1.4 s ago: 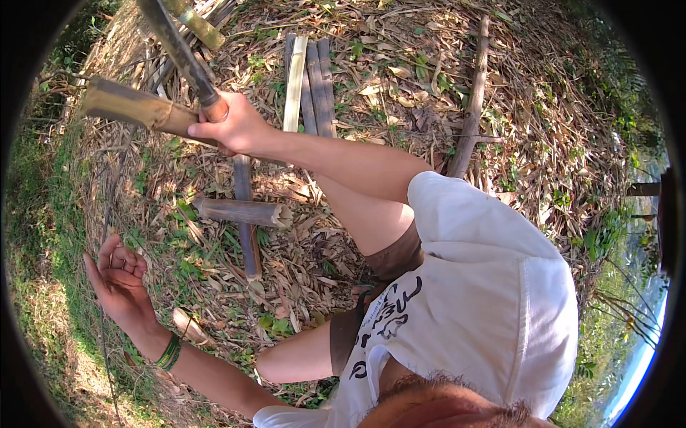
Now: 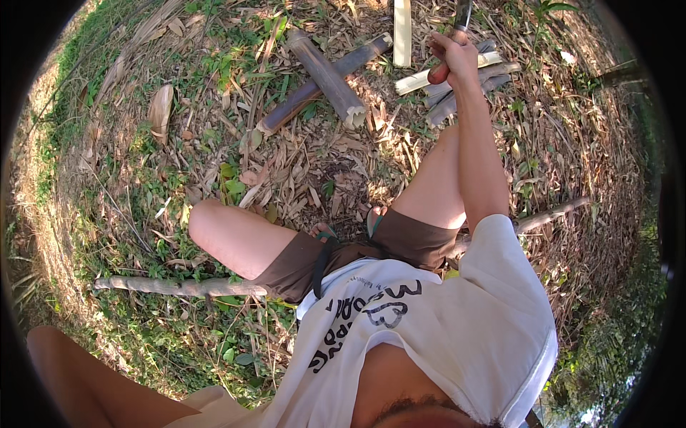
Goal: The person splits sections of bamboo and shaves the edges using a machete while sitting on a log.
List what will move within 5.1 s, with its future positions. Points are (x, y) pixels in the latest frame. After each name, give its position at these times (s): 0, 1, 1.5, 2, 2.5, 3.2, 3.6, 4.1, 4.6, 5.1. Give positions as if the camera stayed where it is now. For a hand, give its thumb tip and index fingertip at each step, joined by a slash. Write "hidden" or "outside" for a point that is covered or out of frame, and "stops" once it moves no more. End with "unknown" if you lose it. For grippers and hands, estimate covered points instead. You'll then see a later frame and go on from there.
machete with wooden handle: (460, 26) (460, 23) (474, 24) (454, 16) (390, 11) (368, 45) (360, 35) (330, 47) (315, 72) outside
dark bamboo section with pale interior: (326, 77) (326, 77) (329, 70) (321, 75) (300, 107) (326, 110) (318, 107) (316, 110) (313, 111) (321, 108)
right hand: (438, 34)/(444, 35) (439, 39)/(441, 41) (446, 37)/(445, 39) (427, 39)/(427, 40) (380, 44)/(385, 47) (366, 74)/(378, 78) (358, 74)/(368, 79) (322, 92)/(330, 98) (313, 114)/(326, 123) (270, 34)/(289, 45)

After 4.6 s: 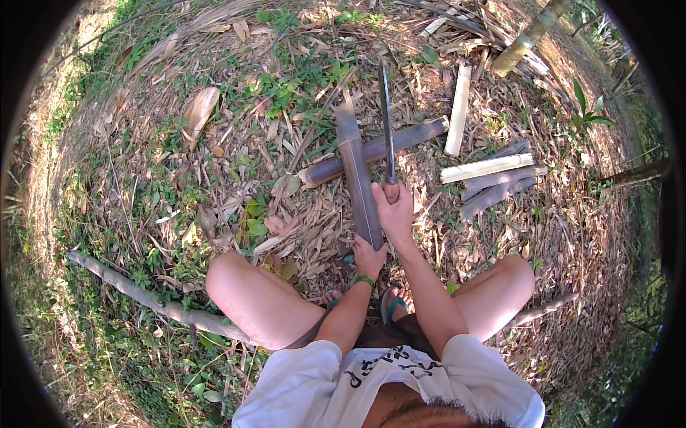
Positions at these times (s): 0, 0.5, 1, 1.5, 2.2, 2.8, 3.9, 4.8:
machete with wooden handle: (389, 144) (438, 55) (375, 166) (395, 171) (423, 154) (395, 144) (357, 170) (366, 163)
dark bamboo section with pale interior: (357, 174) (365, 174) (367, 178) (385, 175) (384, 174) (352, 180) (352, 171) (363, 174)
left hand: (387, 245)/(356, 233) (390, 245)/(365, 236) (393, 248)/(369, 242) (390, 252)/(365, 236) (385, 250)/(360, 231) (384, 246)/(353, 234) (388, 246)/(356, 236) (391, 253)/(360, 234)
right hand: (375, 188)/(383, 201) (394, 101)/(405, 120) (371, 202)/(377, 206) (382, 192)/(389, 201) (402, 179)/(408, 188) (380, 188)/(386, 196) (356, 205)/(366, 207) (362, 199)/(373, 202)

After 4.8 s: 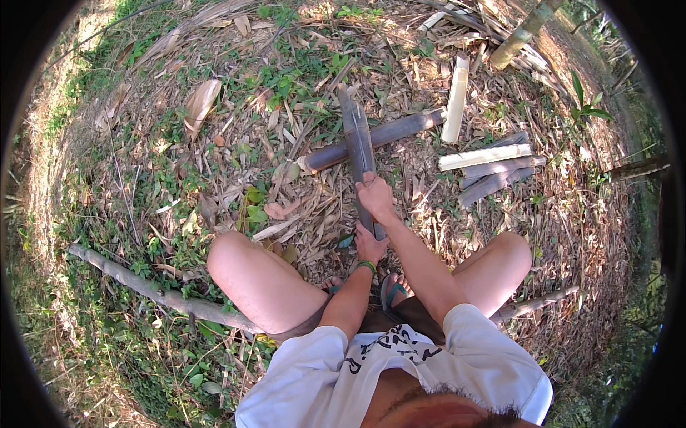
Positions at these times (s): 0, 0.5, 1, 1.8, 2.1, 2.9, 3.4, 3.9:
machete with wooden handle: (363, 150) (411, 141) (388, 152) (366, 146) (364, 157) (517, 66) (367, 158) (356, 169)
dark bamboo section with pale interior: (360, 160) (368, 165) (349, 164) (347, 167) (348, 168) (349, 172) (357, 171) (352, 167)
left hand: (390, 240)/(358, 221) (387, 237)/(359, 219) (374, 234)/(341, 217) (383, 233)/(351, 220) (384, 232)/(351, 222) (384, 236)/(356, 230) stops
right hand: (359, 185)/(371, 188) (390, 166)/(396, 170) (377, 179)/(386, 188) (362, 181)/(371, 191) (360, 187)/(368, 195) (410, 90)/(410, 106) (371, 189)/(378, 191) (353, 194)/(362, 195)

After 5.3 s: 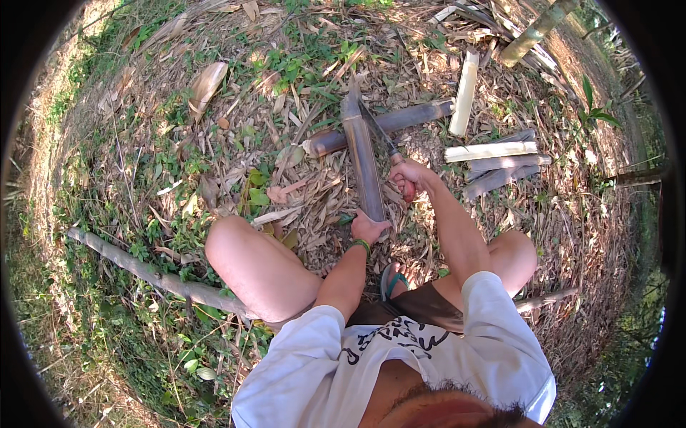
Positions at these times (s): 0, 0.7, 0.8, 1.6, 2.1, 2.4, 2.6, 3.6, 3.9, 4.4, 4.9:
machete with wooden handle: (386, 141) (375, 143) (372, 138) (395, 91) (364, 165) (358, 89) (446, 15) (377, 133) (409, 155) (436, 186) (436, 186)
left hand: (389, 225)/(360, 214) (385, 227)/(358, 211) (385, 226)/(358, 210) (381, 226)/(355, 212) (383, 220)/(361, 214) (385, 222)/(359, 213) (385, 223)/(359, 215) (390, 222)/(360, 216) (385, 219)/(364, 215) (385, 208)/(366, 207) (372, 203)/(362, 199)
right hand: (386, 177)/(392, 173) (369, 178)/(373, 176) (362, 166)/(370, 166) (375, 130)/(385, 140) (360, 195)/(370, 205) (365, 132)/(375, 145) (400, 63)/(404, 79) (385, 170)/(391, 170) (395, 184)/(402, 188) (373, 182)/(383, 184) (370, 177)/(367, 182)

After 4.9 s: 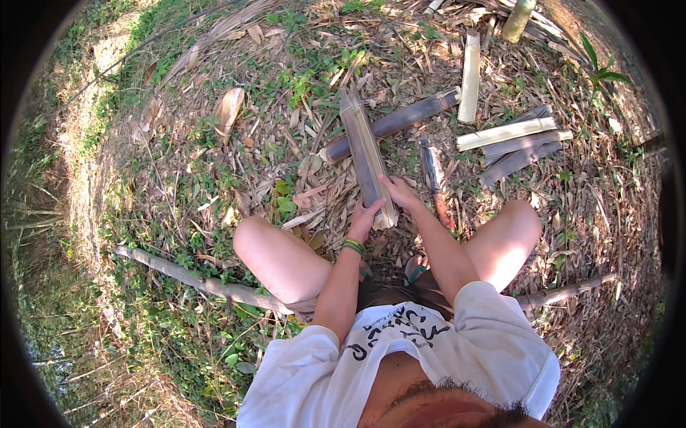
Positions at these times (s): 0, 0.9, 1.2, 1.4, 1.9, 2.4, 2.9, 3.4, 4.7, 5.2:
machete with wooden handle: (434, 182) (434, 182) (434, 182) (434, 182) (434, 182) (434, 182) (425, 175) (436, 102) (404, 158) (413, 165)
dark bamboo section with pale interior: (366, 155) (378, 159) (389, 155) (376, 130) (409, 129) (359, 142) (311, 92) (344, 103) (375, 138) (378, 139)
split bamboo half with jagged tip: hidden (353, 168) (356, 165) (334, 150) (270, 179) (279, 195) stops
left hand: (381, 201)/(375, 198) (349, 197)/(365, 193) (339, 186)/(364, 186) (315, 186)/(345, 180) (277, 176)/(272, 186) (343, 166)/(346, 151) (290, 92)/(281, 74) (332, 109)/(319, 86) unknown
right hand: (376, 176)/(378, 181) (387, 177)/(381, 186) (397, 173)/(399, 182) (394, 167)/(397, 175) (407, 152)/(409, 157) (389, 148)/(384, 156) (422, 195)/(430, 197) (430, 149)/(421, 160) (416, 214)/(430, 225) (423, 206)/(436, 219)

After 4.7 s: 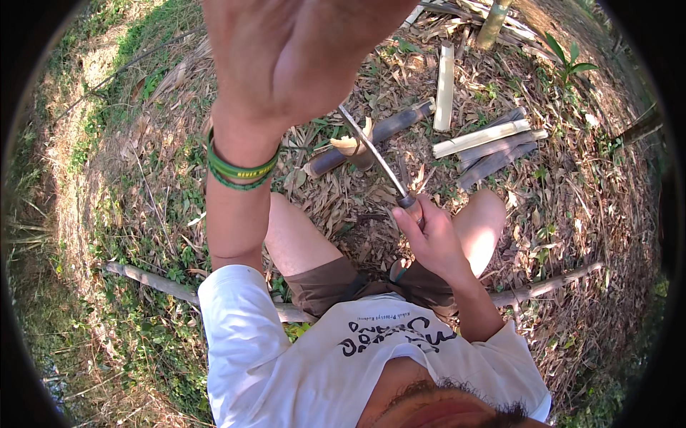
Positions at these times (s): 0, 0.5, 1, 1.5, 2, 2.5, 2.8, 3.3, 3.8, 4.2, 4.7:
machete with wooden handle: (381, 163) (387, 167) (403, 133) (394, 129) (372, 109) (398, 142) (409, 138) (391, 129) (397, 126) (383, 119) (379, 125)
dark bamboo section with pale interior: (357, 148) (360, 148) (379, 136) (370, 131) (356, 121) (371, 138) (385, 139) (371, 132) (365, 134) stops
right hand: (395, 212)/(408, 222) (400, 204)/(414, 217) (417, 193)/(430, 213) (401, 176)/(409, 192) (383, 162)/(394, 179) (407, 194)/(422, 211) (412, 199)/(425, 217) (397, 187)/(410, 201) (399, 189)/(421, 193) (395, 171)/(418, 181) (404, 178)/(421, 185)

